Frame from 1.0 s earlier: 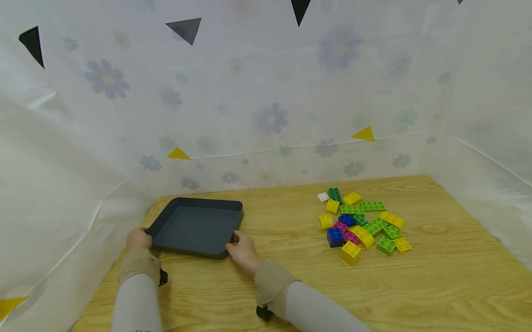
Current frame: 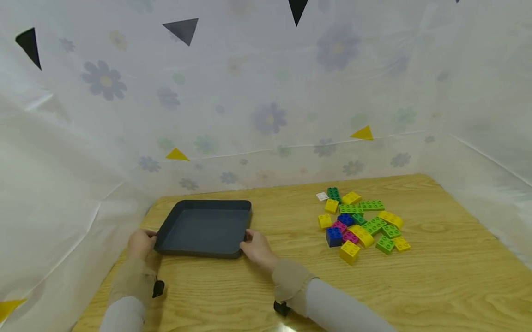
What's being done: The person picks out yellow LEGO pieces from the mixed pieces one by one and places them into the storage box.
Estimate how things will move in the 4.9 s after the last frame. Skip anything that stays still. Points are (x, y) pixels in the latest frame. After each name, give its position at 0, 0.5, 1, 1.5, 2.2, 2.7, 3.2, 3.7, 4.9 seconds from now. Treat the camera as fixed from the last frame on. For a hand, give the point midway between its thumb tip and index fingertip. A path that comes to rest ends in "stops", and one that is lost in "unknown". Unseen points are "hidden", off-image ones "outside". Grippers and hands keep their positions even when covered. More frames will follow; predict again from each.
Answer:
dark gray storage tray: (205, 228) (213, 229) (222, 231) (234, 231) (249, 234) (258, 234) (265, 237) stops
left hand: (157, 237) (165, 241) (174, 244) (185, 246) (199, 249) (209, 251) (215, 253) stops
right hand: (246, 237) (257, 236) (267, 237) (281, 238) (298, 239) (309, 240) (315, 242) (319, 244) (329, 235)

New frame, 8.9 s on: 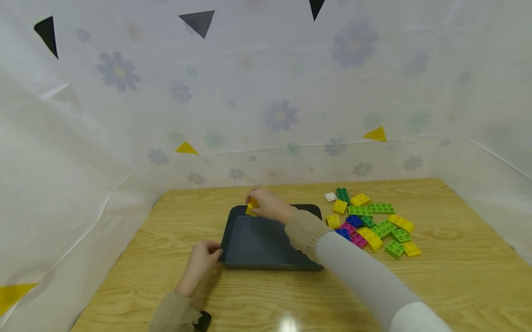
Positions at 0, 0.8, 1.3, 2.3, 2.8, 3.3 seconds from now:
yellow square LEGO brick: (252, 208) (249, 220) stops
right hand: (251, 209) (248, 220) (250, 223) (249, 224) (249, 218) unknown

